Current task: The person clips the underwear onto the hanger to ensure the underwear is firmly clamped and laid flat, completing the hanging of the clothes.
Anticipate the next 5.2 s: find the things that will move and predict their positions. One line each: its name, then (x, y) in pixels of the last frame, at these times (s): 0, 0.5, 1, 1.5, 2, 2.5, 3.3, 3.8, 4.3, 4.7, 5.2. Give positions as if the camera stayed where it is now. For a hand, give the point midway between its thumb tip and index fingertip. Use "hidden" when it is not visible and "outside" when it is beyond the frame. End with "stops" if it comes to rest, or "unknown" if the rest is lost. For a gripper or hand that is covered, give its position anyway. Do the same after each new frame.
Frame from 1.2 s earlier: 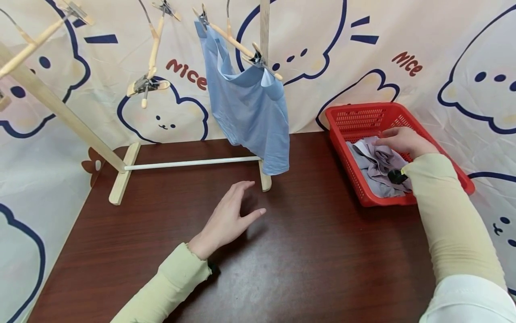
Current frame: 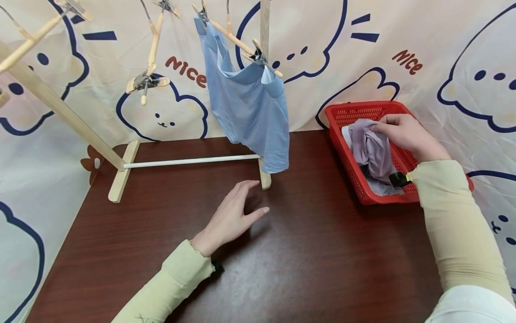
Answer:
lilac underwear: (369, 148) (351, 143) (335, 165) (305, 203) (299, 217) (293, 219) (289, 224) (295, 213) (301, 202) (293, 226) (293, 226)
left hand: (258, 195) (266, 187) (278, 188) (281, 196) (272, 202) (270, 212) (255, 233) (260, 233) (256, 229) (252, 253) (274, 206)
right hand: (367, 129) (351, 125) (327, 148) (299, 186) (299, 184) (298, 183) (295, 194) (301, 164) (318, 137) (287, 145) (308, 185)

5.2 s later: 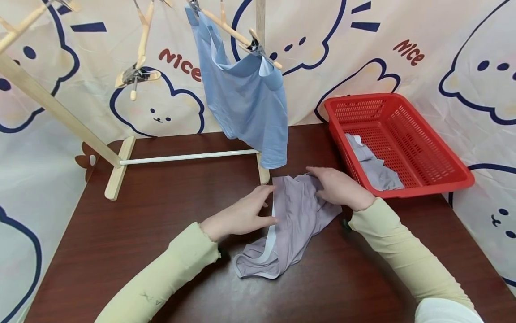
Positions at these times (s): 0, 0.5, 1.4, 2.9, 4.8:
lilac underwear: (292, 223) (289, 223) (273, 219) (245, 203) (256, 230)
left hand: (272, 203) (273, 188) (251, 176) (226, 217) (234, 261)
right hand: (307, 181) (291, 190) (285, 200) (278, 212) (288, 236)

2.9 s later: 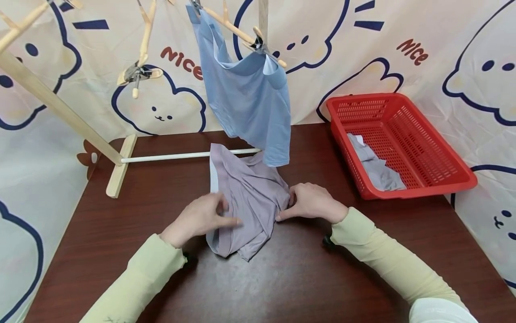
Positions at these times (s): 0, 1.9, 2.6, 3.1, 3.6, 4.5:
lilac underwear: (246, 202) (257, 229) (259, 230) (263, 213) (263, 216) (273, 227)
left hand: (227, 217) (235, 260) (219, 177) (220, 151) (224, 237) (246, 235)
right hand: (279, 211) (290, 235) (270, 162) (286, 147) (283, 227) (287, 215)

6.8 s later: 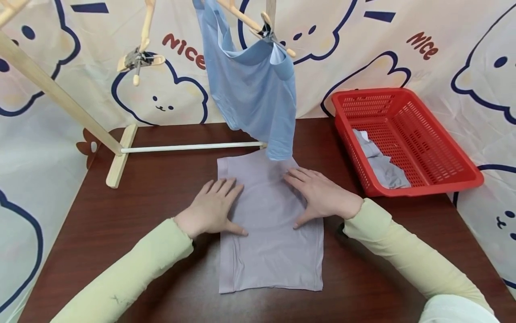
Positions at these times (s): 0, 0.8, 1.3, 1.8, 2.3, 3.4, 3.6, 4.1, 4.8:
wooden clip hanger: (150, 10) (150, 10) (150, 10) (150, 10) (149, 9) outside outside (159, 44) (189, 105)
left hand: (238, 209) (226, 179) (168, 104) (126, 54) (130, 24) (153, 25) (153, 35) (168, 82) (195, 137)

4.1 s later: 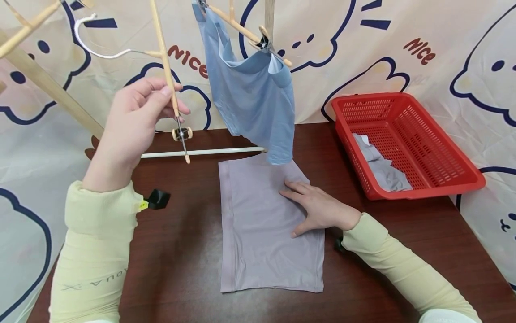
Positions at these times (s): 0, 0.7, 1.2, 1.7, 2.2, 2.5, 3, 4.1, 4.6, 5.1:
wooden clip hanger: (164, 55) (192, 112) (208, 146) (230, 166) (232, 180) (229, 193) (226, 209) (224, 214) stops
left hand: (172, 90) (197, 141) (214, 168) (233, 187) (234, 202) (230, 214) (225, 230) (188, 185) (201, 168) (202, 171)
right hand: (281, 213) (281, 212) (266, 202) (243, 208) (242, 229) (243, 243) (236, 258) (235, 255) (239, 228) (235, 189)

